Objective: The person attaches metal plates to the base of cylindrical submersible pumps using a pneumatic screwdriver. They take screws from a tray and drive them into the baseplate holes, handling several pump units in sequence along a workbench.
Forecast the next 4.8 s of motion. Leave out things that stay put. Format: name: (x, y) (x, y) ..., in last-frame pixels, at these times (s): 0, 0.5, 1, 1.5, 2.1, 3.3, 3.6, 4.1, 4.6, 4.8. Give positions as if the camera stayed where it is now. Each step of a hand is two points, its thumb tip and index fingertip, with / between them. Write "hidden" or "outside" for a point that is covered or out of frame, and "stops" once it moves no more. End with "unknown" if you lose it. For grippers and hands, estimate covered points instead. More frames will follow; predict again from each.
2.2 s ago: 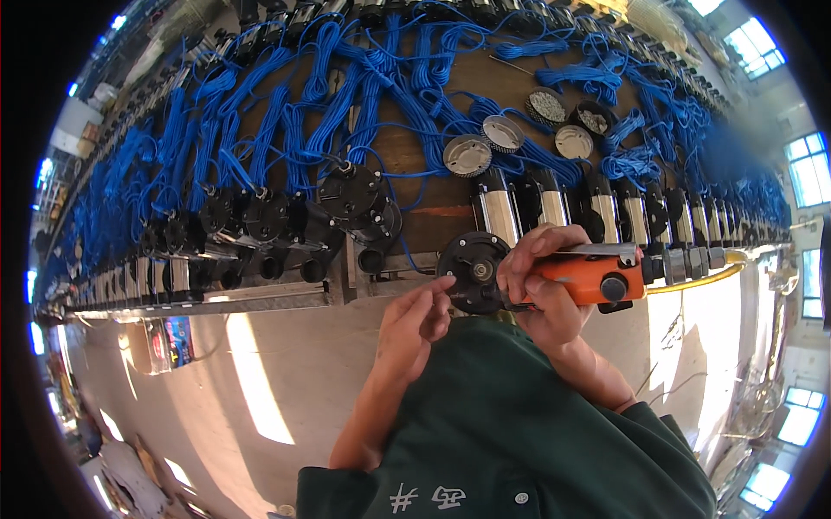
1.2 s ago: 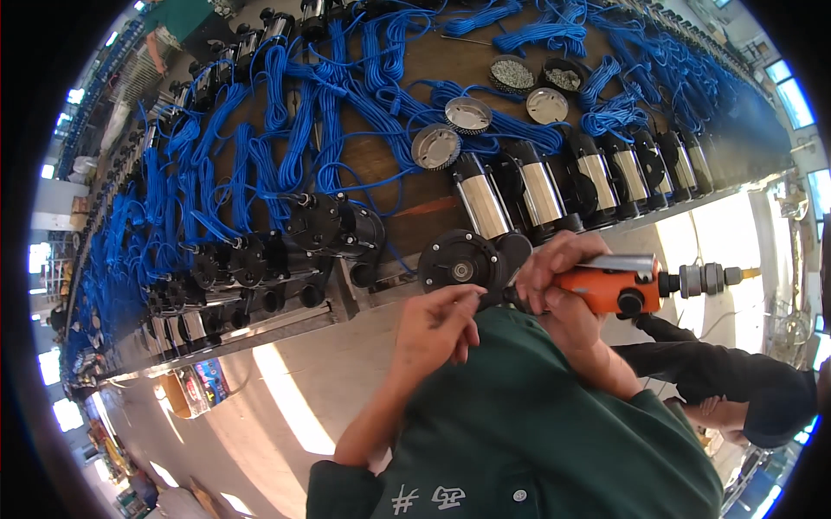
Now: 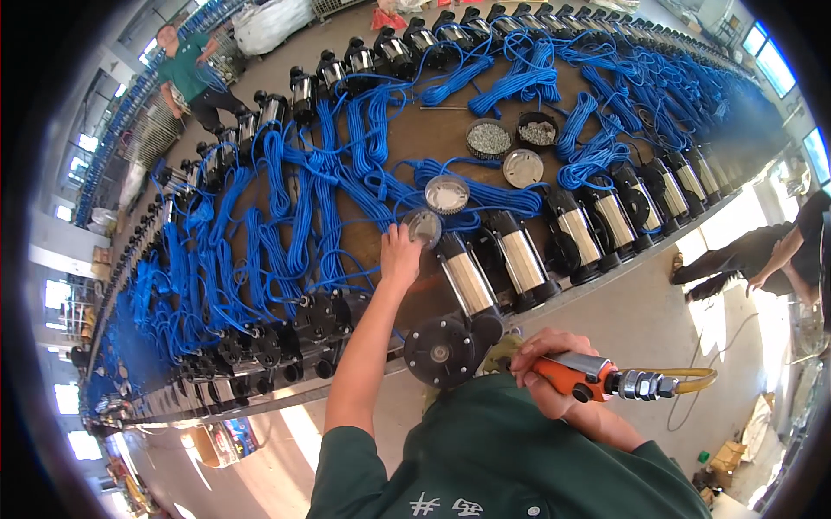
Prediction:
orange pneumatic screwdriver: (569, 375) (588, 292) (567, 289) (573, 305) (589, 307) (670, 284) (668, 280) (674, 276) (650, 279) (599, 320)
round slotted metal baseplate: (421, 230) (432, 358) (445, 352) (450, 353) (448, 350) hidden hidden hidden (451, 351) (451, 351)
small bunch of screws: hidden hidden hidden hidden hidden (523, 137) (521, 138) (538, 128) (483, 299) (455, 346)
yellow air hose: (699, 381) (673, 272) (646, 255) (650, 276) (665, 284) (712, 298) (707, 293) (711, 289) (712, 287) (674, 337)
left hand: (412, 256)/(415, 241) (409, 362)/(401, 347) (476, 374)/(418, 334) (456, 382)/(437, 321) (471, 366)/(438, 297) (525, 132)/(526, 131) (517, 125)/(522, 130) (533, 122)/(536, 121) (471, 302)/(472, 280) (447, 354)/(447, 330)
right hand: (528, 369)/(528, 354) (558, 302)/(555, 274) (537, 305)/(528, 279) (544, 314)/(538, 290) (559, 317)/(557, 292) (656, 277)/(659, 270) (656, 274)/(656, 268) (659, 269)/(660, 262) (621, 281)/(625, 252) (560, 325)/(564, 291)

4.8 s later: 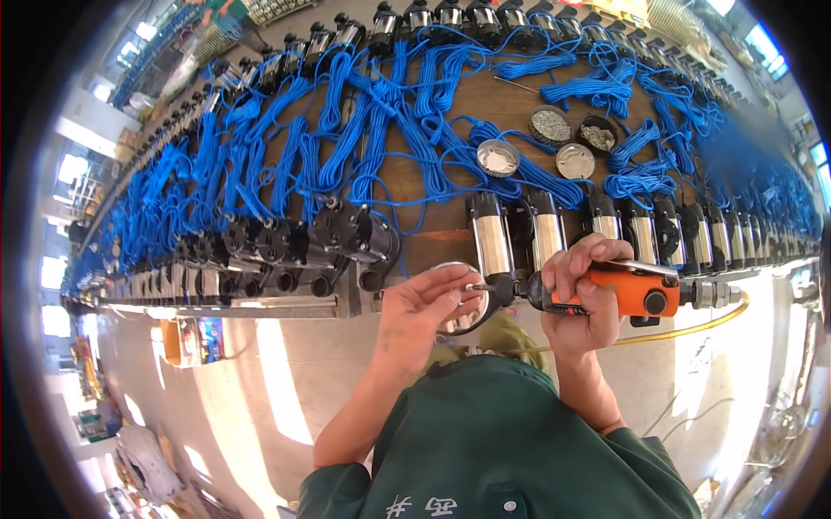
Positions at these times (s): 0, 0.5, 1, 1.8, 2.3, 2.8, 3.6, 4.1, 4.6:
orange pneumatic screwdriver: (628, 291) (555, 314) (557, 267) (530, 269) (523, 269) (520, 272) (538, 284) (536, 294) (541, 289)
small bunch of screws: (467, 288) (459, 297) (477, 274) hidden hidden hidden (389, 332) (418, 321) (424, 296)
yellow air hose: (695, 328) (657, 373) (667, 331) (639, 302) (655, 298) (652, 297) (654, 303) (651, 291) (665, 296)
left hand: (457, 292)/(464, 269) (447, 298)/(462, 285) (466, 266)/(481, 262) (443, 312)/(424, 295) (472, 328)/(418, 276) (468, 327)/(423, 273) (384, 329)/(389, 310) (397, 314)/(411, 310) (419, 298)/(433, 299)
right hand: (589, 285)/(602, 252) (500, 306)/(513, 273) (508, 262)/(516, 234) (484, 271)/(484, 247) (474, 269)/(467, 247) (472, 273)/(466, 255) (485, 289)/(489, 254) (490, 308)/(487, 269) (482, 293)/(488, 256)

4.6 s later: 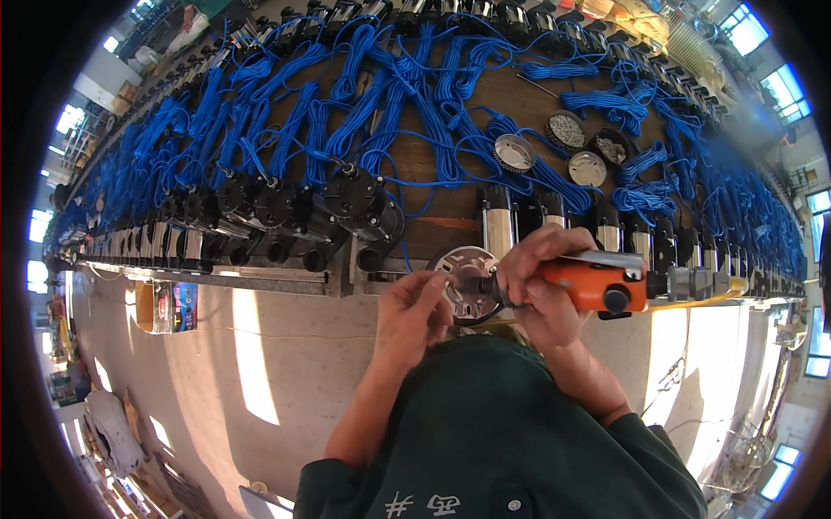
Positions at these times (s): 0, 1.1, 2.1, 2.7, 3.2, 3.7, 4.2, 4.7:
orange pneumatic screwdriver: (591, 284) (561, 258) (616, 302) (589, 320) (555, 341) (700, 293) (640, 266) (637, 247)
round slotted metal baseplate: (467, 284) (467, 284) (467, 284) (467, 284) (471, 286) (489, 282) (509, 279) (498, 281)
black and steel submersible pump: (466, 285) (466, 285) (466, 285) (466, 285) (467, 288) (498, 283) (520, 274) (505, 288)
small bunch of screws: (444, 280) (440, 276) (473, 306) (478, 318) hidden hidden hidden hidden
yellow air hose: (701, 302) (685, 298) (735, 293) (717, 322) (706, 360) (736, 329) (680, 315) hidden
left hand: (439, 282)/(452, 285) (424, 275)/(434, 275) (458, 298)/(465, 301) (474, 335)/(479, 308) (471, 330)/(435, 259) (497, 312)/(492, 251) (508, 310)/(505, 249) (510, 307)/(501, 248)
right hand: (530, 282)/(542, 245) (485, 262)/(493, 224) (571, 305)/(585, 263) (541, 313)/(558, 290) (500, 325)/(496, 312) (681, 283)/(686, 249) (639, 248)/(637, 250) (641, 259)/(635, 255)

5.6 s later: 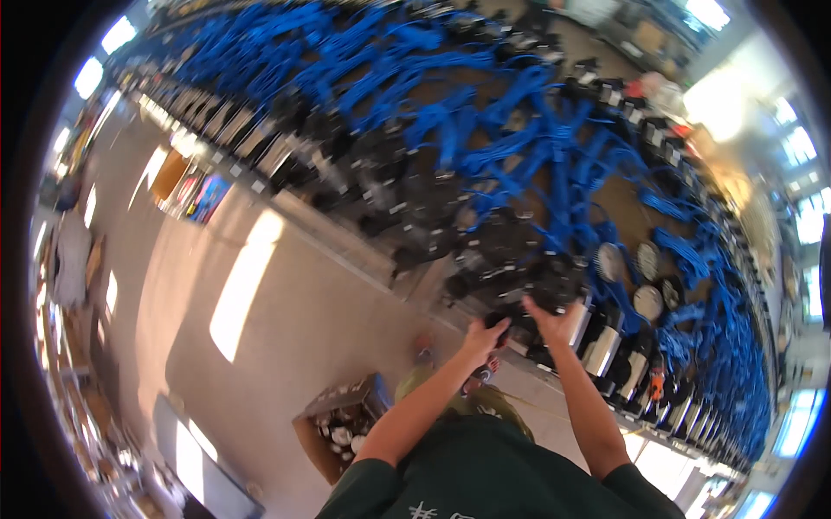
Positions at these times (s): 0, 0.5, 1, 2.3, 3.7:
yellow air hose: hidden (464, 375) (450, 388) (501, 469) (393, 480)
left hand: (508, 323)/(506, 326) (467, 361)/(467, 377) (455, 365)/(463, 372) (387, 439)/(412, 422) (283, 433)/(289, 432)
right hand: (528, 302)/(564, 279) (509, 422)/(512, 416) (471, 416)/(472, 405) (543, 497)/(536, 492) (506, 463)/(509, 456)

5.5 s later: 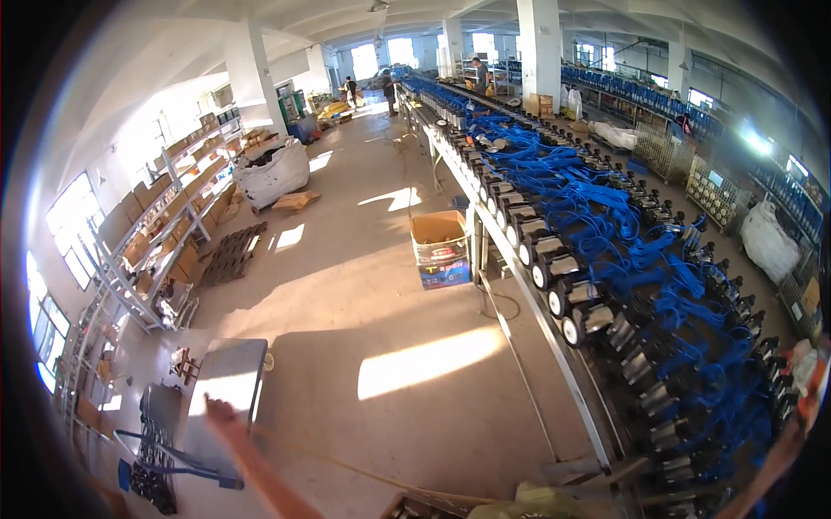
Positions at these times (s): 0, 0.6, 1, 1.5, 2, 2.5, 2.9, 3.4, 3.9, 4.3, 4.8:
orange pneumatic screwdriver: (810, 370) (453, 153) (401, 137) (388, 129) (390, 156) (384, 146) (381, 141) (376, 133) (366, 117) (360, 108) (358, 106)
yellow air hose: (364, 472) (425, 231) (372, 187) (365, 154) (356, 158) (358, 158) (360, 149) (368, 134) (372, 115) (363, 104) (366, 103)
left hand: (213, 399)/(215, 408) (294, 341)/(298, 340) (296, 290)/(300, 290) (307, 123)/(305, 121) unknown
right hand: (794, 418)/(797, 408) (451, 173)/(452, 175) (397, 151)/(399, 153) (399, 127)/(401, 122) (395, 156)/(397, 156) (381, 167)/(385, 169) (383, 142)/(386, 143) (377, 134)/(380, 135) (375, 118)/(376, 120) (364, 108)/(364, 108) (360, 105)/(361, 107)

